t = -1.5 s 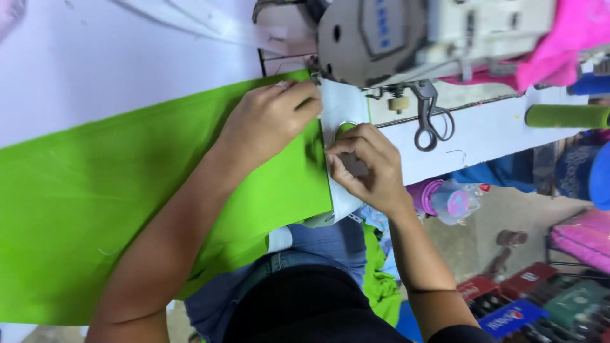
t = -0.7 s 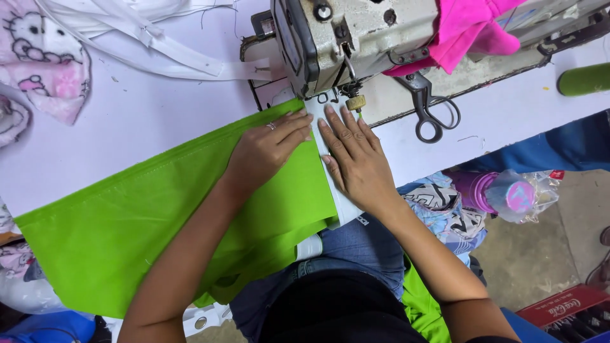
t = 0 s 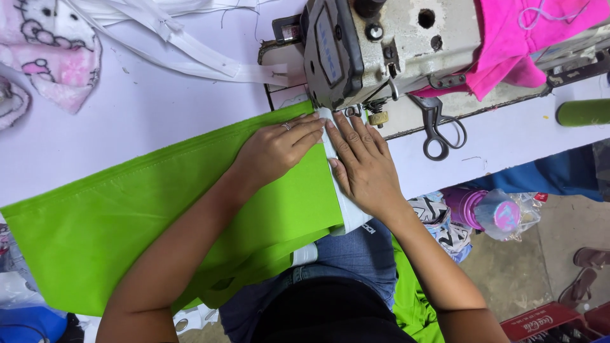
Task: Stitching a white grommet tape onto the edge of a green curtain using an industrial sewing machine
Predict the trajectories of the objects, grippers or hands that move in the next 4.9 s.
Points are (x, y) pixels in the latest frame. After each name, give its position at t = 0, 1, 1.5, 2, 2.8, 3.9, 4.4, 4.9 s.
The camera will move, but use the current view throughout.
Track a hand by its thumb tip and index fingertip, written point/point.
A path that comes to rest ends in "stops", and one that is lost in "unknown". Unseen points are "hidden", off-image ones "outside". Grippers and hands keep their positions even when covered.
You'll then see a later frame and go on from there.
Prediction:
green curtain with white grommet tape: (181, 205) (190, 199) (187, 197) (194, 204) (204, 236) (217, 207) (206, 211) (218, 210)
left hand: (316, 135)/(319, 132) (313, 133)/(317, 132) (319, 133)/(314, 132) (306, 141)/(317, 132) (125, 202)/(106, 171) (320, 172)/(323, 147) (136, 217)/(95, 185) unknown

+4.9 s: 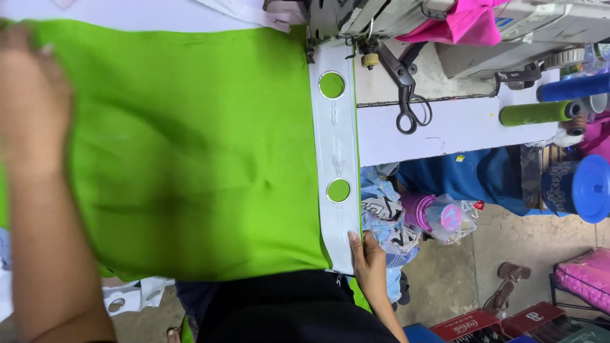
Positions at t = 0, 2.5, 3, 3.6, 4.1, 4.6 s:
green curtain with white grommet tape: (195, 152) (199, 120) (197, 118) (173, 128) (182, 129) (178, 136)
right hand: (352, 237)/(360, 254) (350, 61)/(363, 58) (359, 42)/(364, 44) (309, 152)/(314, 150) (358, 107)/(368, 98) (347, 137)/(351, 119)

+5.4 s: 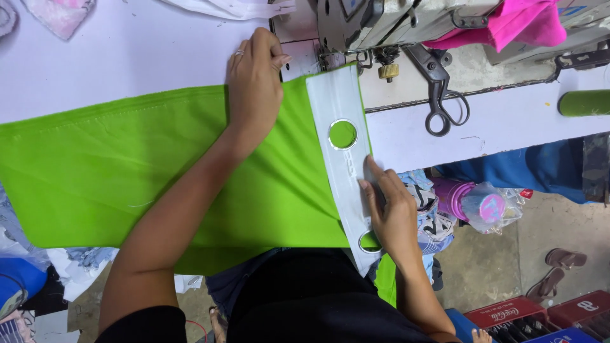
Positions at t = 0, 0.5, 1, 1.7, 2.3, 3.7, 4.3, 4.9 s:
green curtain with white grommet tape: (191, 167) (197, 173) (175, 184) (163, 197) (199, 210) (178, 208) (186, 205) (199, 200)
metal scissors: (437, 88) (437, 88) (437, 88) (437, 88) (437, 88) (376, 173) (297, 143) (429, 119)
left hand: (275, 55)/(276, 54) (313, 133)/(306, 116) (238, 155)/(235, 125) (209, 107)/(227, 104) (210, 117)/(212, 135) (232, 98)/(210, 61) (233, 98)/(214, 88) (226, 106)/(237, 95)
right hand: (365, 183)/(372, 157) (350, 204)/(366, 171) (267, 245)/(254, 235) (277, 251)/(252, 234) (281, 245)/(257, 226) (376, 213)/(395, 194) (297, 185)/(332, 153) (421, 151)/(447, 143)

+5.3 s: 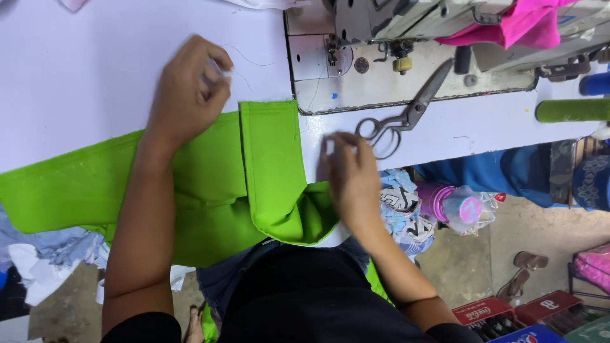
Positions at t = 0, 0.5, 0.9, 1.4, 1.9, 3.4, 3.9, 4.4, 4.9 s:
green curtain with white grommet tape: (200, 186) (210, 190) (222, 190) (228, 168) (231, 152) (244, 156) (237, 176) (251, 173) (238, 184)
metal scissors: (408, 116) (408, 116) (407, 114) (428, 86) stops
left hand: (222, 80)/(223, 68) (246, 95)/(243, 98) (311, 141)/(319, 113) (324, 104)/(335, 64) (316, 77)/(325, 54) (308, 102)/(321, 86) (313, 133)/(328, 123) (330, 88)/(345, 91) (289, 91)/(290, 100)
right hand: (333, 162)/(333, 139) (301, 201)/(301, 182) (398, 114)/(437, 101) (361, 112)/(367, 81) (336, 101)/(344, 62) (331, 129)/(339, 90) (329, 170)/(344, 133) (330, 180)/(345, 145) (353, 189)/(363, 168)

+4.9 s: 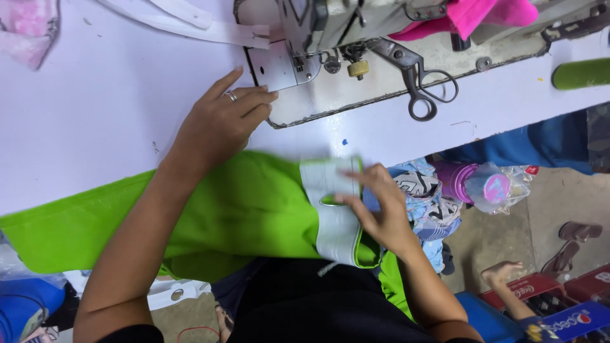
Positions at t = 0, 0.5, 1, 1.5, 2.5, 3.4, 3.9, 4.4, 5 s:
green curtain with white grommet tape: (219, 210) (214, 244) (202, 230) (205, 202) (227, 182) (233, 169) (231, 167) (227, 169) (189, 176)
left hand: (260, 106)/(262, 114) (260, 241)/(301, 211) (227, 164)/(218, 152) (309, 160)/(306, 125) (289, 83)/(286, 46) (284, 69)/(284, 38) (279, 66)/(287, 46) (145, 184)/(89, 156) (49, 127)/(30, 102)
right hand: (340, 199)/(347, 176) (361, 232)/(344, 235) (363, 217)/(345, 208) (336, 116)/(328, 93) (346, 82)/(351, 88) (346, 87)/(350, 82) (339, 79)/(346, 72) (416, 74)/(408, 49) (322, 82)/(332, 91)

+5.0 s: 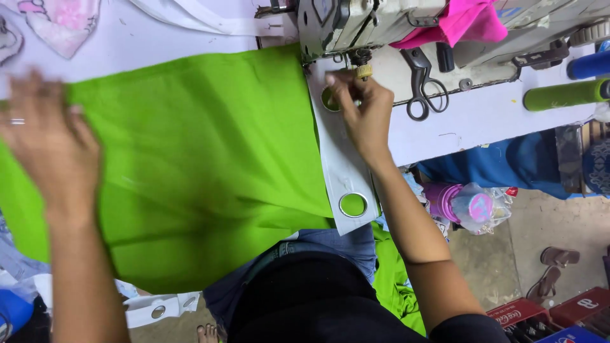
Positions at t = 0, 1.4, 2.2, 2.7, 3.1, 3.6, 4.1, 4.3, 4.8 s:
green curtain with white grommet tape: (195, 167) (183, 145) stops
metal scissors: (419, 76) (419, 76) (419, 76) (419, 76) (419, 76) (419, 76) (419, 76) (419, 76) (423, 98)
left hand: (72, 107)/(60, 81) (238, 203)/(254, 200) unknown
right hand: (328, 82)/(336, 91) (425, 113)/(432, 86) outside outside outside outside outside outside (411, 127)/(424, 123)

